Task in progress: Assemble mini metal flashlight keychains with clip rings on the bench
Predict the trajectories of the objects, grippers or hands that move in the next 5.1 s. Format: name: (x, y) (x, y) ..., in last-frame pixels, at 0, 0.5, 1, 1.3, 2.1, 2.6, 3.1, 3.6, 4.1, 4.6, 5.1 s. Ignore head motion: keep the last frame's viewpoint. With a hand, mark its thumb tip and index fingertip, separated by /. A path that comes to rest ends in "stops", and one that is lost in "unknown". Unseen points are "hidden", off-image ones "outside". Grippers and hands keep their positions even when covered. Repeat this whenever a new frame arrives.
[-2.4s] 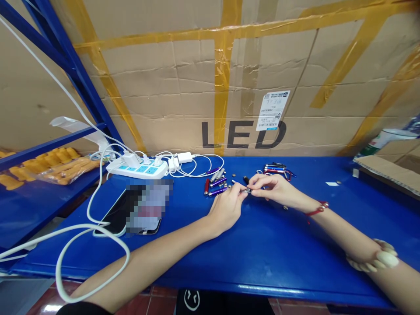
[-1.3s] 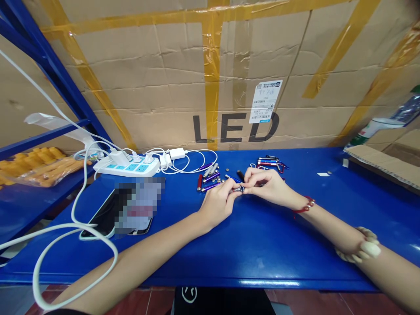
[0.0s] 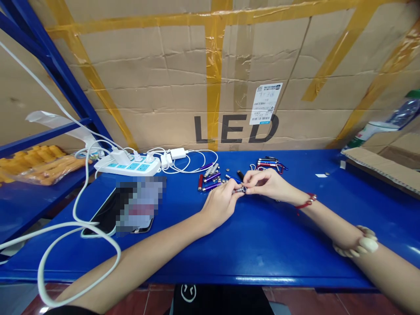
left hand: (241, 192)/(239, 193) (238, 191)/(245, 181) (240, 192)/(245, 187) (241, 192)/(247, 187) (239, 185)/(242, 190) (238, 185)/(239, 188) (240, 185)/(239, 194) (239, 185)/(237, 195) (240, 186)/(242, 191) (241, 189)/(240, 195) (243, 192)/(242, 186)
right hand: (246, 193)/(249, 193) (242, 191)/(248, 194) (242, 190)/(249, 194) (244, 189)/(248, 191) (245, 184)/(240, 181) (242, 184)/(233, 178) (241, 182)/(238, 182) (242, 182)/(238, 181) (241, 183)/(234, 178) (240, 186)/(238, 185) (238, 184)/(232, 180)

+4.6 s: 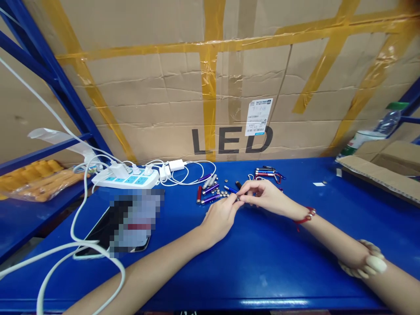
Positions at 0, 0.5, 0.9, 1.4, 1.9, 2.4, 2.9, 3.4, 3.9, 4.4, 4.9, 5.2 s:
left hand: (240, 201)/(239, 207) (242, 204)/(241, 198) (238, 201)/(240, 200) (239, 197)/(241, 197) (240, 198)/(245, 199) (237, 196)/(241, 199) (237, 199)/(242, 199) (238, 200)/(244, 203) (240, 202)/(248, 200) stops
right hand: (239, 198)/(237, 197) (236, 197)/(231, 192) (239, 193)/(232, 189) (240, 193)/(234, 189) (242, 200)/(241, 197) (241, 195)/(234, 190) (245, 197)/(245, 197) (244, 201)/(247, 204) (243, 203)/(251, 204) (243, 202)/(249, 203) (241, 201)/(244, 200) (242, 201)/(244, 201)

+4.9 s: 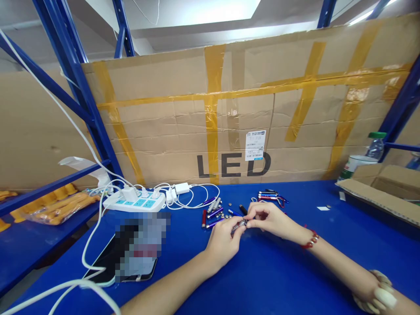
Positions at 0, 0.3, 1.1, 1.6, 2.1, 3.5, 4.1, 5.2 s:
left hand: (243, 226)/(249, 223) (245, 227)/(250, 223) (246, 228)/(251, 230) (247, 228)/(250, 233) (247, 228)/(249, 236) (242, 220)/(244, 220) (241, 218)/(239, 224) (243, 221)/(240, 225)
right hand: (245, 225)/(248, 225) (246, 225)/(248, 225) (246, 225)/(246, 224) (246, 225)/(244, 224) (246, 226)/(245, 225) (248, 209)/(244, 208) (267, 202)/(261, 202) (273, 227)/(268, 223)

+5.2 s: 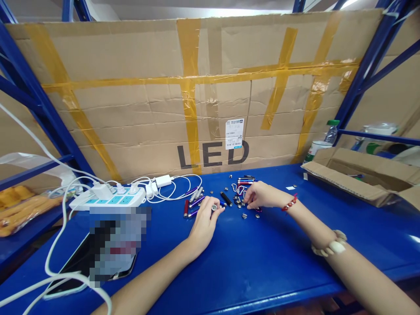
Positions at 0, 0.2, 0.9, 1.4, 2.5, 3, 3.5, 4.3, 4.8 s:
small silver button battery: hidden hidden (244, 205) (230, 193) (219, 211) (219, 210) (221, 206) (217, 205) (220, 202)
left hand: (221, 206)/(219, 211) (223, 208)/(222, 209) (222, 207)/(224, 207) (222, 207)/(222, 211) (220, 212)/(223, 215) (219, 208)/(225, 209) (211, 199)/(214, 203) (220, 205)/(224, 206) (217, 204)/(220, 207)
right hand: (249, 209)/(245, 206) (249, 210)/(244, 205) (248, 207)/(249, 207) (231, 196)/(231, 196) (220, 213)/(222, 212) (222, 212)/(221, 208) (224, 208)/(221, 204) (221, 205)/(218, 205) (222, 203)/(219, 203)

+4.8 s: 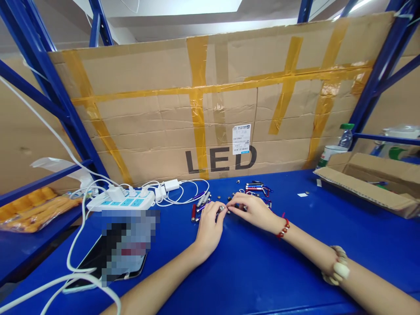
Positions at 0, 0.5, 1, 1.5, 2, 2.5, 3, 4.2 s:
mini metal flashlight body: (220, 211) (221, 213) (222, 211) (222, 213) (225, 218) (226, 221) (228, 222) (226, 217)
metal end cap with clip ring: hidden hidden hidden hidden hidden hidden (237, 198) (229, 201)
left hand: (224, 209)/(228, 212) (226, 210)/(229, 214) (227, 211)/(227, 219) (227, 211)/(229, 218) (230, 216)/(232, 221) (231, 219)/(233, 223) (234, 219)/(235, 224) (232, 215)/(235, 217)
right hand: (229, 208)/(226, 208) (230, 215)/(230, 213) (228, 204)/(223, 203) (233, 199)/(227, 195) (239, 187)/(234, 186) (240, 184)/(238, 185) (235, 198)/(236, 204) (230, 202)/(224, 192)

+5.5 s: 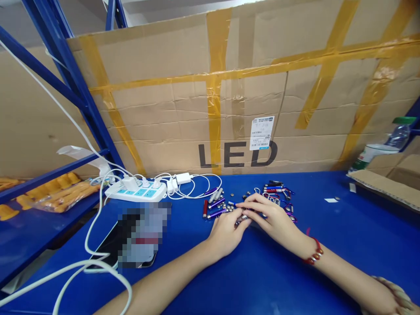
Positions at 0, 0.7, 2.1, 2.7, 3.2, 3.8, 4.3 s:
mini metal flashlight body: (240, 220) (238, 213) (239, 213) (238, 211) (239, 210) (242, 209) (248, 217)
metal end cap with clip ring: (244, 211) (245, 207) (247, 210) (246, 210) (247, 209) (247, 208) (254, 216)
left hand: (248, 218)/(247, 222) (247, 213)/(247, 217) (247, 212)/(250, 215) (246, 209)/(246, 217) (246, 208)/(247, 215) (246, 211)/(248, 214) (249, 221)/(250, 223)
right hand: (245, 210)/(236, 206) (246, 205)/(243, 206) (249, 211)/(247, 211) (253, 213)/(244, 210) (253, 214)/(246, 207) (255, 209)/(244, 205) (258, 220)/(254, 220)

